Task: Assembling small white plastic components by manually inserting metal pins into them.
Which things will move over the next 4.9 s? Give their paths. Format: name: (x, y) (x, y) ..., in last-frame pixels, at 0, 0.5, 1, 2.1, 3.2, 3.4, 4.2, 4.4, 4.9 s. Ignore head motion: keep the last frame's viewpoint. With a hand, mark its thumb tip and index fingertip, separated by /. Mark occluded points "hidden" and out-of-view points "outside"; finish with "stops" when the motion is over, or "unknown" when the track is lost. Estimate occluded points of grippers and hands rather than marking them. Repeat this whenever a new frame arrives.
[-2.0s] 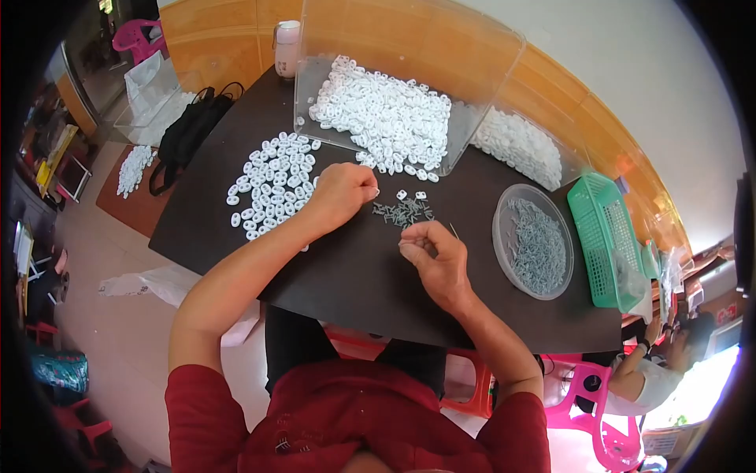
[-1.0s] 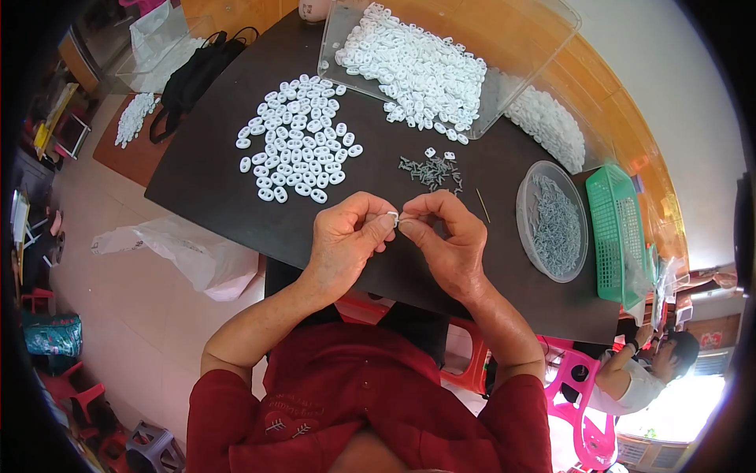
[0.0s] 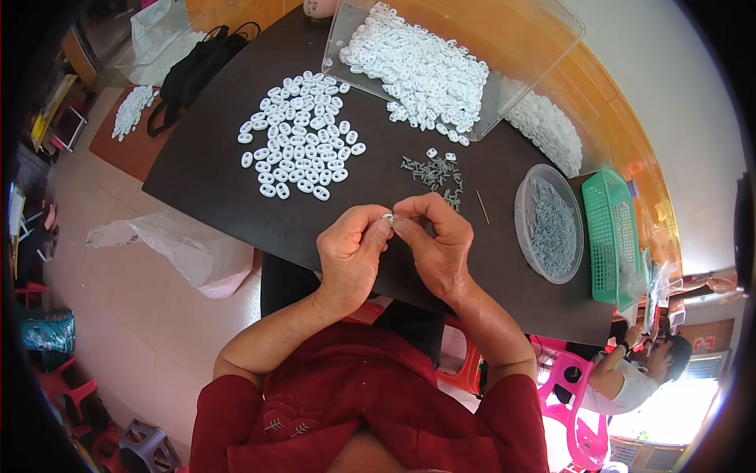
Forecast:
small gray metal pin: (392, 220) (387, 217) hidden (393, 207) (384, 207) (382, 209) (380, 214) (380, 214) hidden
white oval two-hole plastic shell: hidden hidden hidden hidden (395, 198) (392, 202) (386, 205) (384, 206) (381, 211)
left hand: (388, 222)/(391, 217) (381, 216)/(386, 212) (383, 212)/(389, 208) (382, 208)/(386, 203) (373, 210)/(377, 201) (374, 215)/(378, 205) (376, 218)/(379, 206) (375, 219)/(378, 202) (380, 220)/(379, 197)
right hand: (399, 221)/(400, 209) (397, 218)/(394, 207) (397, 208)/(395, 207) (436, 136)/(443, 135) (407, 194)/(398, 188) (404, 198)/(394, 192) (397, 203)/(388, 196) (396, 205)/(386, 197) (394, 210)/(385, 202)

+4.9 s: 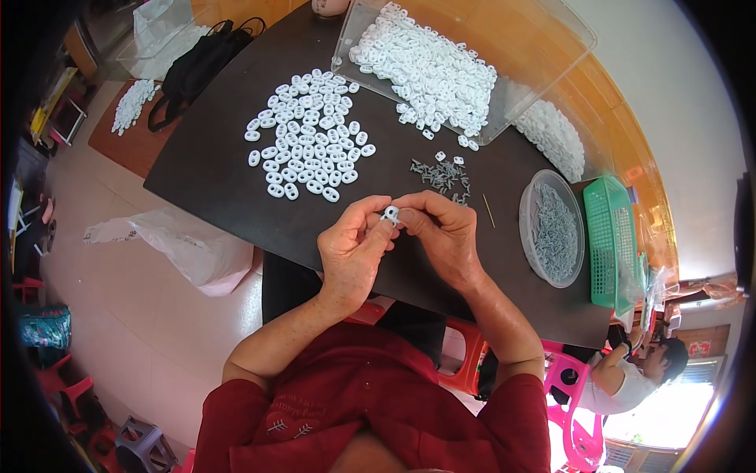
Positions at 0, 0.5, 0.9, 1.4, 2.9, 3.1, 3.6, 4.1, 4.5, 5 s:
white oval two-hole plastic shell: (391, 214) (389, 210) (392, 213) (393, 216) (389, 228) (385, 226) (386, 228) (385, 237) (392, 234) (436, 214)
left hand: (390, 223)/(390, 200) (382, 215)/(385, 198) (380, 217)/(384, 199) (383, 222)/(387, 201) (381, 228)/(384, 215) (375, 225)/(381, 214) (374, 231)/(382, 212) (374, 235)/(384, 223) (377, 234)/(388, 221) (395, 226)/(397, 201)
right hand: (404, 213)/(395, 205) (391, 230)/(393, 203) (394, 227)/(397, 203) (393, 232)/(397, 207) (389, 236)/(394, 217) (387, 235)/(393, 215) (387, 236)/(391, 220) (380, 241)/(391, 228) (385, 241)/(396, 225) (447, 219)/(451, 211)

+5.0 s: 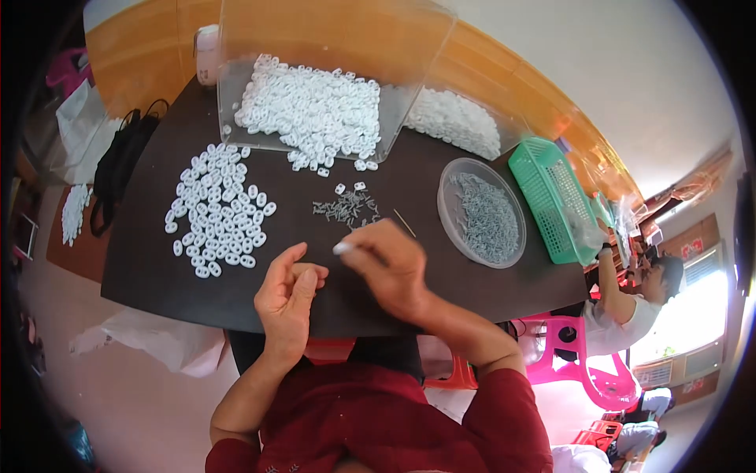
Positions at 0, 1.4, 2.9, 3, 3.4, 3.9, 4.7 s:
small white plastic insert: (340, 188) (333, 176) (295, 261) (295, 260) (294, 259) (294, 247) (300, 252)
left hand: (309, 272)/(305, 248) (331, 179)/(332, 173) (294, 262)/(296, 249) (293, 261)/(296, 249) (292, 261)/(295, 247) (294, 248)/(296, 245) (295, 253)/(301, 247)
right hand: (354, 249)/(354, 241) (414, 181)/(413, 174) (334, 186)/(335, 185) (334, 184)/(335, 184) (331, 183)/(333, 184) (324, 242)/(326, 239) (324, 248)/(323, 244)

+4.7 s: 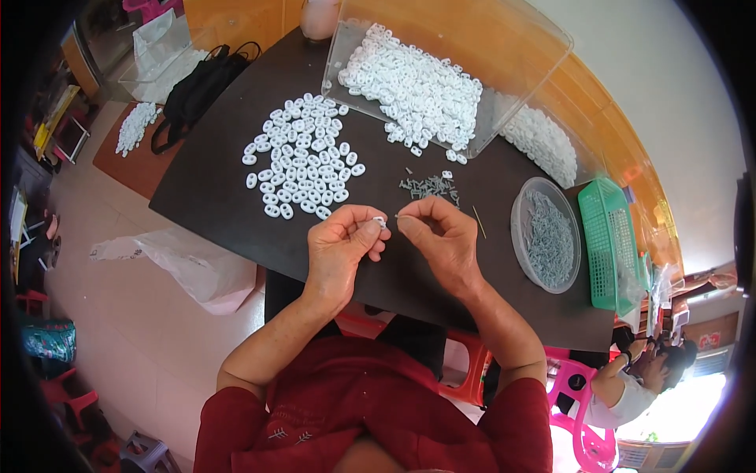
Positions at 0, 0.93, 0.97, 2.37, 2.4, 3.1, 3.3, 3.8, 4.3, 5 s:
small gray metal pin: (397, 216) (386, 232) (386, 232) (388, 221) (388, 221) (389, 217) (389, 218) (390, 219) (385, 225) (386, 227)
white oval two-hole plastic shell: hidden hidden hidden hidden hidden hidden (425, 149) (406, 207) (393, 215) (391, 217)
right hand: (405, 223)/(404, 220) (394, 234)/(393, 233) (394, 234)/(393, 233) (437, 149)/(432, 146) (438, 149)/(433, 147) (429, 150)/(436, 150) (431, 149)/(434, 144) (416, 208)/(408, 201) (404, 213)/(396, 205) (400, 217)/(395, 209)

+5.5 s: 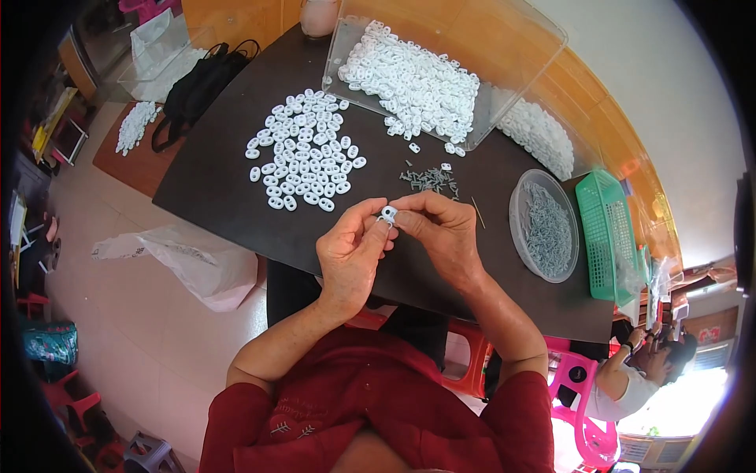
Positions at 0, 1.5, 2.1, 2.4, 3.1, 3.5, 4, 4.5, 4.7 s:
white oval two-hole plastic shell: (389, 213) (396, 219) (403, 217) (406, 218) (409, 220) (409, 224) stops
left hand: (384, 224)/(385, 200) (389, 229)/(394, 199) (391, 219)/(397, 198) (396, 221)/(403, 205) (401, 225)/(406, 202) (401, 228)/(405, 205) (399, 228)/(403, 210) stops
right hand: (400, 216)/(393, 207) (403, 235)/(402, 206) (406, 233)/(411, 203) (406, 234)/(414, 204) (405, 236)/(413, 210) (404, 234)/(415, 208) (406, 233)/(414, 211) (408, 233)/(415, 212) (399, 236)/(412, 216)

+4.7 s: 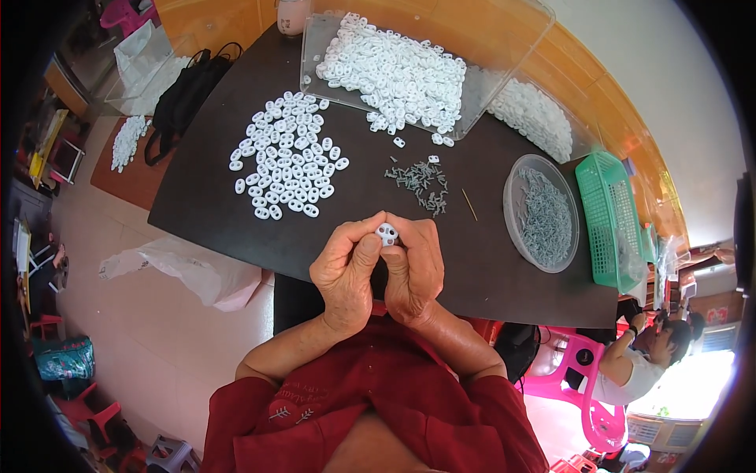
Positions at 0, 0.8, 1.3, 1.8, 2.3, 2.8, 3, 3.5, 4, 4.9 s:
white oval two-hole plastic shell: (386, 233) (385, 238) (429, 207) hidden hidden hidden hidden hidden hidden hidden
small white plastic insert: (399, 142) (399, 142) (399, 142) (399, 142) (399, 143) (385, 153) (385, 165) (357, 186) (359, 195) (357, 203)
left hand: (374, 237)/(380, 219) (375, 241)/(381, 227) (386, 231)/(389, 209) (363, 200)/(366, 188) (370, 165)/(375, 156) (374, 164)/(376, 143) (382, 165)/(384, 151) (353, 187)/(357, 181) (354, 196)/(358, 190) (355, 203)/(360, 197)
right hand: (380, 241)/(392, 220) (385, 237)/(391, 227) (440, 211)/(441, 204) (580, 91)/(583, 90) (407, 136)/(410, 133) (391, 149)/(393, 153) (388, 157)/(387, 161) (407, 184)/(405, 180) (402, 190)/(402, 185) (376, 213)/(375, 203)

